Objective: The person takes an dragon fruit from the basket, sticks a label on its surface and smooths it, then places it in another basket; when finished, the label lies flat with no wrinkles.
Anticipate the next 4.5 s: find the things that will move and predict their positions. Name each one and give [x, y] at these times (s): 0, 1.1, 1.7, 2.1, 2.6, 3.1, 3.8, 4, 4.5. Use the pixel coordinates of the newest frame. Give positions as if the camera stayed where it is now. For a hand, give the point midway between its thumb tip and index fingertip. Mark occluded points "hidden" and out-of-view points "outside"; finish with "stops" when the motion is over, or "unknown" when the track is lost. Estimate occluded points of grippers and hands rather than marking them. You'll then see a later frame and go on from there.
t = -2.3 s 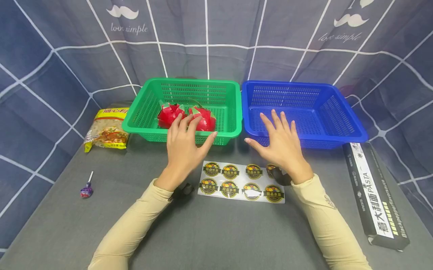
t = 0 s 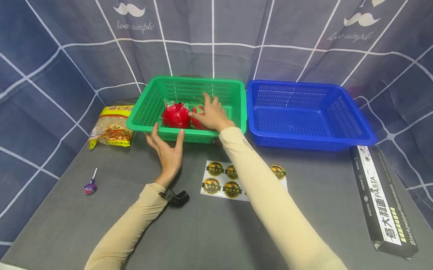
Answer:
red dragon fruit with green leaves: [202, 119] [202, 118] [202, 118] [201, 118] [209, 117] [214, 114] [216, 116] [218, 120] [226, 139]
right hand: [193, 102] [190, 120] [191, 118] [191, 115] [201, 105] [211, 100] [220, 102] [224, 108] [230, 129]

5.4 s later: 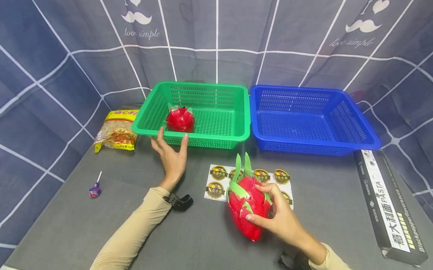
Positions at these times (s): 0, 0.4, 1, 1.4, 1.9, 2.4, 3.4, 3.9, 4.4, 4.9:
red dragon fruit with green leaves: [248, 208] [249, 230] [250, 237] [251, 235] stops
right hand: [251, 205] [251, 227] [253, 235] [253, 232] [257, 225] [279, 187] [268, 168] [265, 173] stops

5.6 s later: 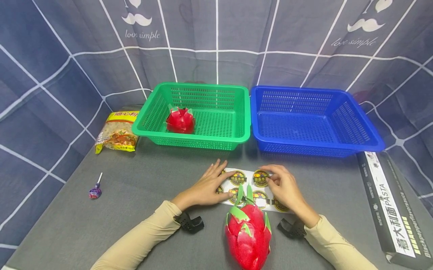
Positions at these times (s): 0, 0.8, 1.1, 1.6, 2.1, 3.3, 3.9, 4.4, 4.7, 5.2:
red dragon fruit with green leaves: [248, 235] [248, 235] [248, 235] [248, 235] [248, 235] [249, 234] [241, 193] stops
round black and gold label: [260, 178] [258, 178] [258, 177] [258, 179] [259, 188] [258, 201] stops
left hand: [232, 185] [232, 185] [232, 182] [236, 177] [247, 201] [251, 212] [235, 176] stops
right hand: [264, 176] [259, 178] [260, 177] [261, 178] [261, 188] [258, 202] [260, 196] [255, 194] [252, 196] [251, 197]

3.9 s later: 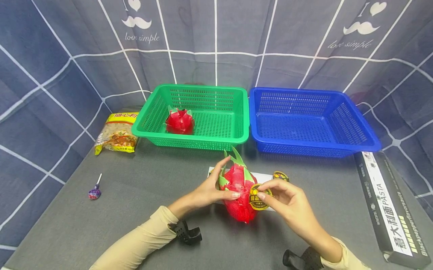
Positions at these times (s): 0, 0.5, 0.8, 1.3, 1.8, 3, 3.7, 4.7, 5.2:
right hand: [259, 195] [253, 193] [250, 196] [250, 197] [250, 192] [252, 188] [252, 186] [255, 183] [257, 182]

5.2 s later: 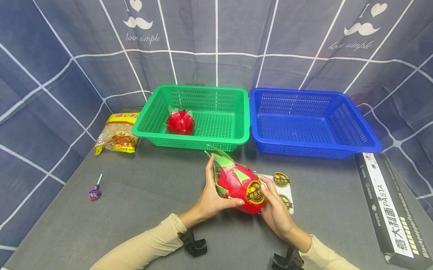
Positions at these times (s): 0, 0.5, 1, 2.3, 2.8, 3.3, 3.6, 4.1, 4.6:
red dragon fruit with green leaves: [240, 188] [241, 188] [241, 190] [243, 200] [244, 200] [250, 199] [257, 193] [282, 158] [291, 125]
round black and gold label: [255, 193] [255, 193] [256, 196] [256, 216] [257, 217] [264, 216] [270, 211] [291, 178] [296, 141]
left hand: [227, 176] [226, 175] [228, 177] [235, 184] [239, 186] [240, 183] [239, 177] [248, 148] [264, 138]
right hand: [257, 183] [257, 184] [257, 183] [248, 194] [249, 194] [257, 191] [264, 186] [294, 152] [302, 115]

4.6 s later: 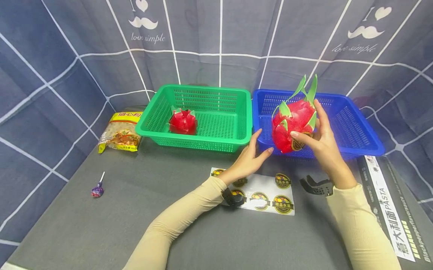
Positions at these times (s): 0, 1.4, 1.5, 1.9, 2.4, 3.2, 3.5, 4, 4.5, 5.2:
red dragon fruit with green leaves: [294, 126] [275, 128] stops
round black and gold label: [299, 142] [278, 134] stops
left hand: [266, 139] [267, 134] [267, 134] [267, 134] [267, 134] [263, 142] [249, 149] [199, 148] [159, 132] [159, 132]
right hand: [305, 116] [272, 122] [271, 122] [270, 121] [271, 115] [278, 114] [279, 115] [258, 130] [229, 155] [198, 153]

